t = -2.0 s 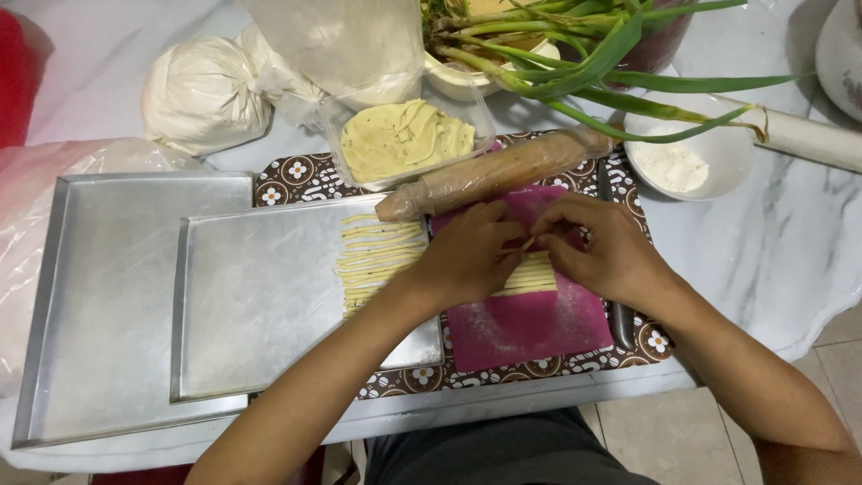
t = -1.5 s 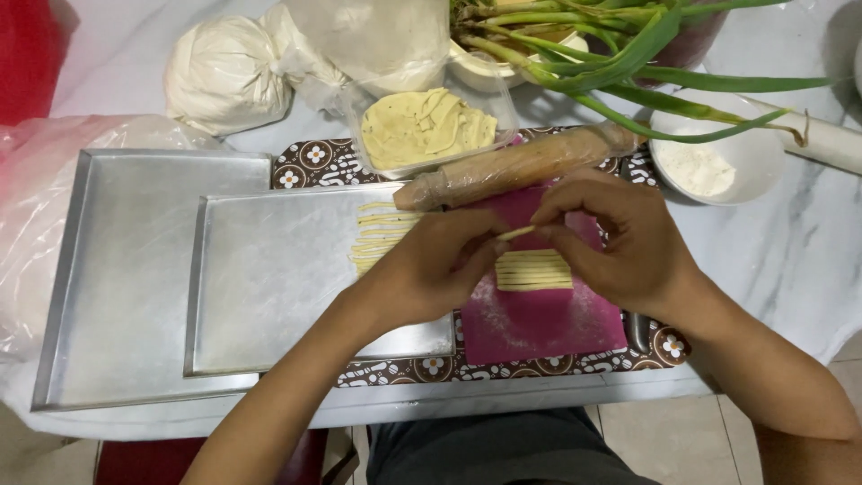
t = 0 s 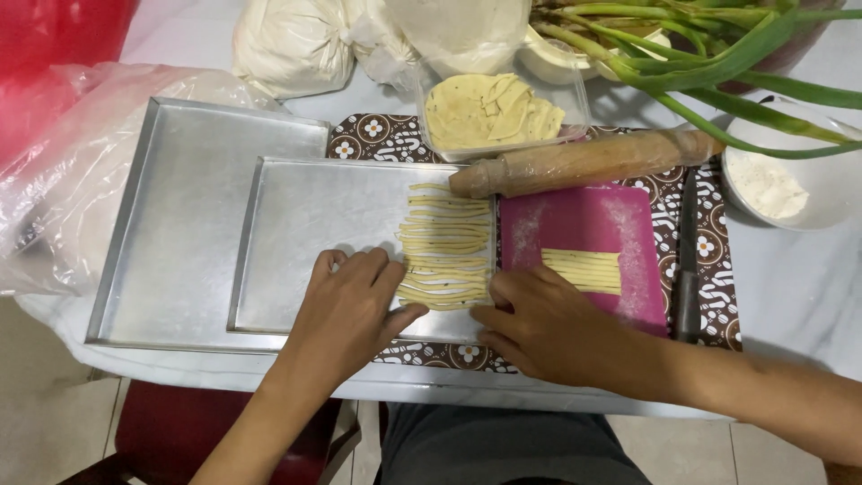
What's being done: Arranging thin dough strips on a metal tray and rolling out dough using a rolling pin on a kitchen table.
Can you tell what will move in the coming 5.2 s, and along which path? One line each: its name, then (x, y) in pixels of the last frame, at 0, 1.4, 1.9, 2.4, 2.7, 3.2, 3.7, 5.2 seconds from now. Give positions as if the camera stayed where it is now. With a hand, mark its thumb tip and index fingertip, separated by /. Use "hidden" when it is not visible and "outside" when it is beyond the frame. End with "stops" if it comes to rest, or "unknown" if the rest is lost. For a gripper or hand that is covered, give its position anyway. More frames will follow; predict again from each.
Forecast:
thin yellow dough strip: (580, 252) (599, 251) (607, 247) (609, 229) (618, 218) (509, 276) (442, 310) hidden
left hand: (422, 308)/(402, 277) (586, 256)/(586, 245) (600, 254)/(603, 246) (594, 234)/(602, 241) (605, 226)/(615, 225) (476, 277)/(495, 264) (418, 316)/(421, 308) (567, 269)/(563, 248)
right hand: (478, 336)/(490, 326) (624, 261)/(613, 242) (625, 245)/(620, 235) (617, 241)/(616, 220) (614, 229)/(621, 214) (558, 283)/(549, 269) (477, 316)/(485, 319) (608, 285)/(604, 260)

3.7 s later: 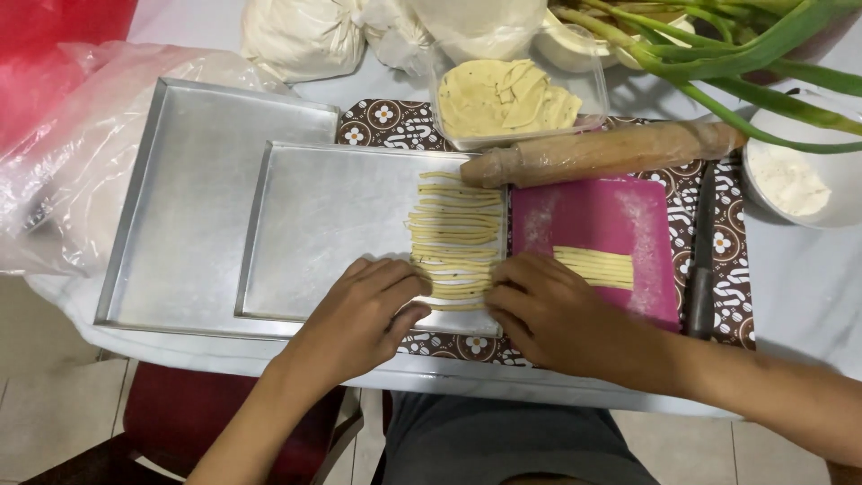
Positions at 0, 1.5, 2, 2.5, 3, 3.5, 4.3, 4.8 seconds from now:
left hand: (428, 307)/(431, 299) (581, 263)/(577, 241) (596, 267)/(593, 257) (588, 266)/(594, 257) (581, 268)/(588, 256) (583, 262)/(589, 253) (583, 257)/(589, 248) (591, 264)/(592, 248)
right hand: (488, 308)/(496, 312) (622, 280)/(618, 254) (627, 269)/(617, 247) (620, 269)/(613, 252) (627, 275)/(633, 253) (628, 274)/(631, 256) (635, 262)/(623, 233) (639, 251)/(622, 230)

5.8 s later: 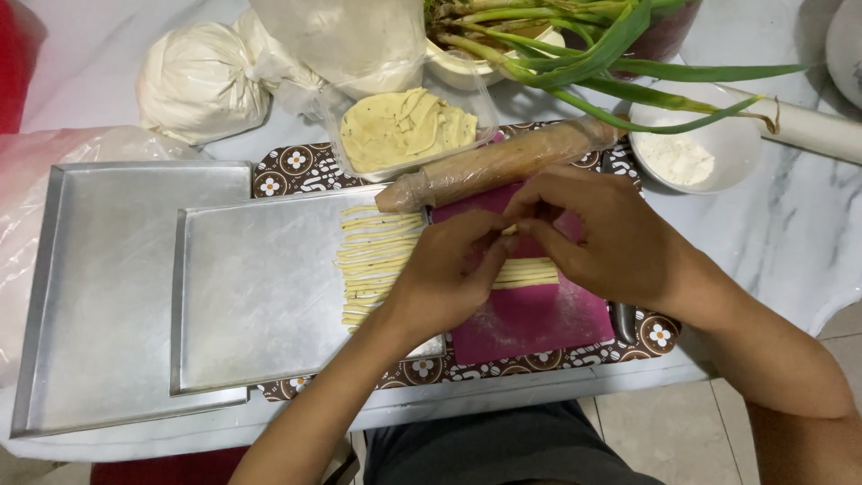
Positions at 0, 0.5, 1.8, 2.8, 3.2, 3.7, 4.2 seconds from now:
thin yellow dough strip: (510, 230) (403, 342) (393, 343) hidden hidden hidden hidden
left hand: (509, 240)/(519, 224) (379, 354)/(390, 347) (381, 359)/(339, 344) (494, 285)/(506, 265) (501, 279)/(507, 268) (508, 276)/(508, 265) (522, 264)/(521, 253)
right hand: (520, 225)/(511, 218) (431, 332)/(429, 339) (433, 360)/(419, 358) (537, 277)/(537, 259) (543, 268)/(538, 253) (546, 260)/(536, 241) (540, 249)/(530, 236)

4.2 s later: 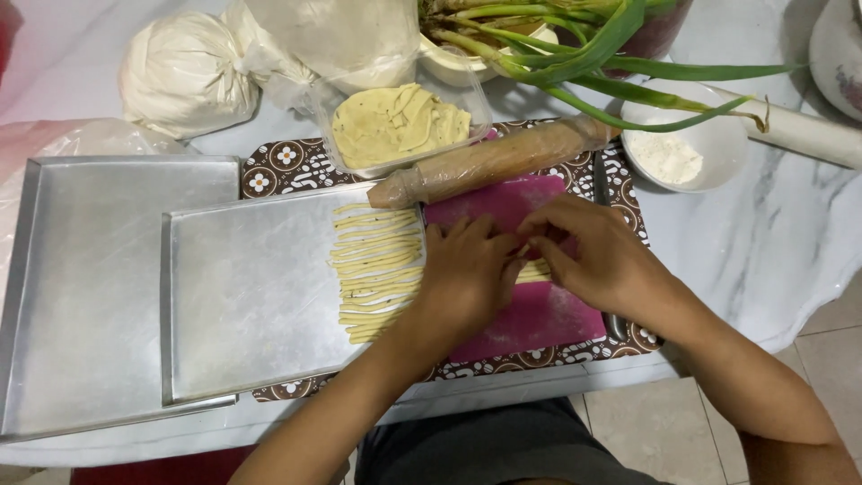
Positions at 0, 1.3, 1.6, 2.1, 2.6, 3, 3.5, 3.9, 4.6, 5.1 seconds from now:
thin yellow dough strip: (525, 249) (383, 345) (408, 339) hidden hidden hidden hidden hidden hidden hidden
thin yellow dough strip: hidden (504, 266) (504, 266) (524, 264) (520, 264) (513, 264) (477, 257) (396, 351) stops
left hand: (517, 262)/(516, 251) (331, 340)/(340, 335) (395, 302)/(396, 294) (484, 271)/(491, 271) (494, 269)/(496, 268) (509, 276)/(505, 262) (458, 274)/(468, 273) (360, 357)/(368, 357) (340, 299)/(343, 306) (349, 242)/(374, 219)
right hand: (535, 247)/(525, 234) (440, 338)/(426, 345) (533, 255)/(513, 243) (548, 276)/(544, 260) (542, 267)/(536, 250) (531, 259)/(521, 248) (513, 246)/(499, 240) (431, 353)/(418, 349) (469, 291)/(460, 277) (514, 189)/(503, 139)

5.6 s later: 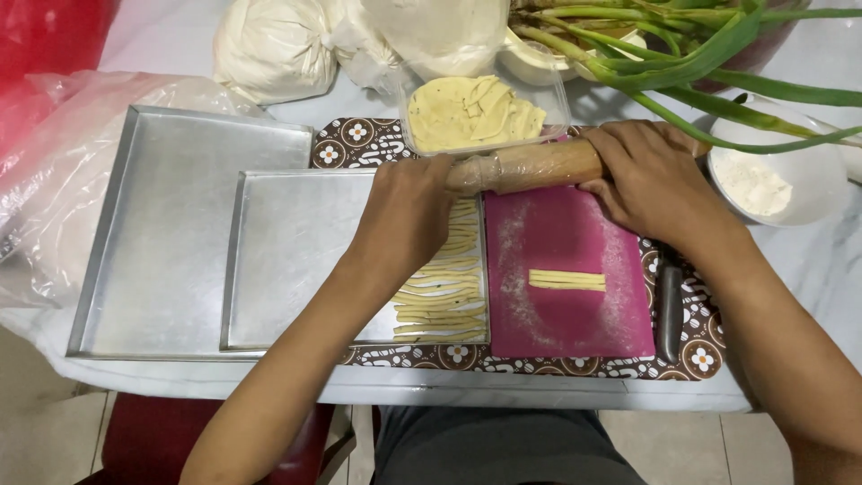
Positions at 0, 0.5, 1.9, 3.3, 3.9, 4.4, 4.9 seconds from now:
thin yellow dough strip: (567, 272) (567, 272) (567, 272) (594, 276) (597, 272) (601, 270) (599, 265)
left hand: (429, 192)/(440, 193) (402, 188)/(439, 180) (532, 293)/(524, 281) (578, 289)/(586, 272) (584, 272)/(584, 273) (587, 274)/(592, 275) (590, 266)/(587, 271)
right hand: (583, 184)/(585, 130) (579, 180)/(581, 129) (601, 256)/(596, 208) (606, 280)/(604, 257) stops

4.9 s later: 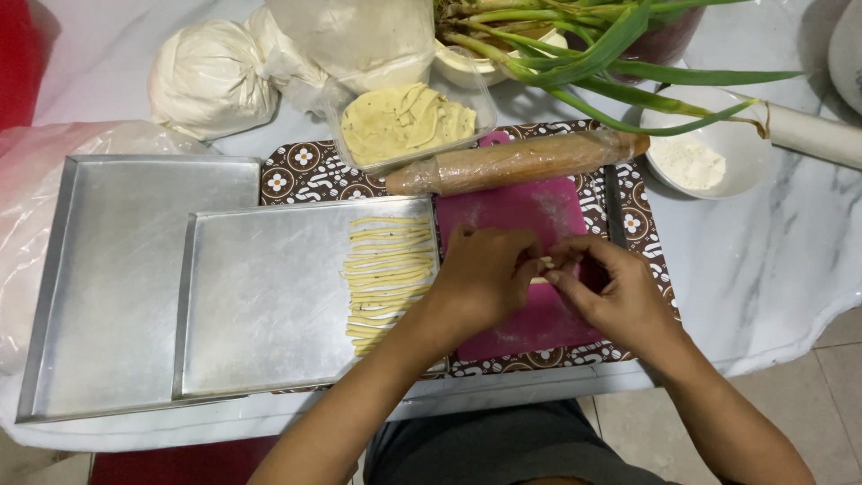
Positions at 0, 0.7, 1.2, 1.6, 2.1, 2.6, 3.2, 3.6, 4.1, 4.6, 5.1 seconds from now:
thin yellow dough strip: (544, 260) (532, 243) (508, 210) (513, 276) (418, 246) (387, 212) (377, 216) (379, 215) stops
thin yellow dough strip: hidden (541, 267) (524, 273) (521, 273) (518, 273) (518, 273) (518, 273) (518, 273) (518, 273) (539, 276) (544, 272)
left hand: (535, 263)/(534, 268) (528, 247)/(533, 248) (509, 212)/(514, 210) (522, 271)/(526, 282) (392, 270)/(404, 251) (354, 221)/(363, 212) (326, 222)/(332, 215) (329, 226)/(340, 217) (499, 292)/(487, 289) (527, 295)/(526, 280) (541, 278)/(541, 278)
right hand: (552, 278)/(552, 254) (559, 278)/(556, 261) (559, 276)/(555, 266) (533, 281)/(526, 247) (447, 236)/(447, 225) (427, 208)/(433, 218) (449, 219)/(438, 217) (454, 236)/(427, 218) (546, 285)/(536, 253) (554, 291)/(549, 279) (563, 282)/(541, 264)

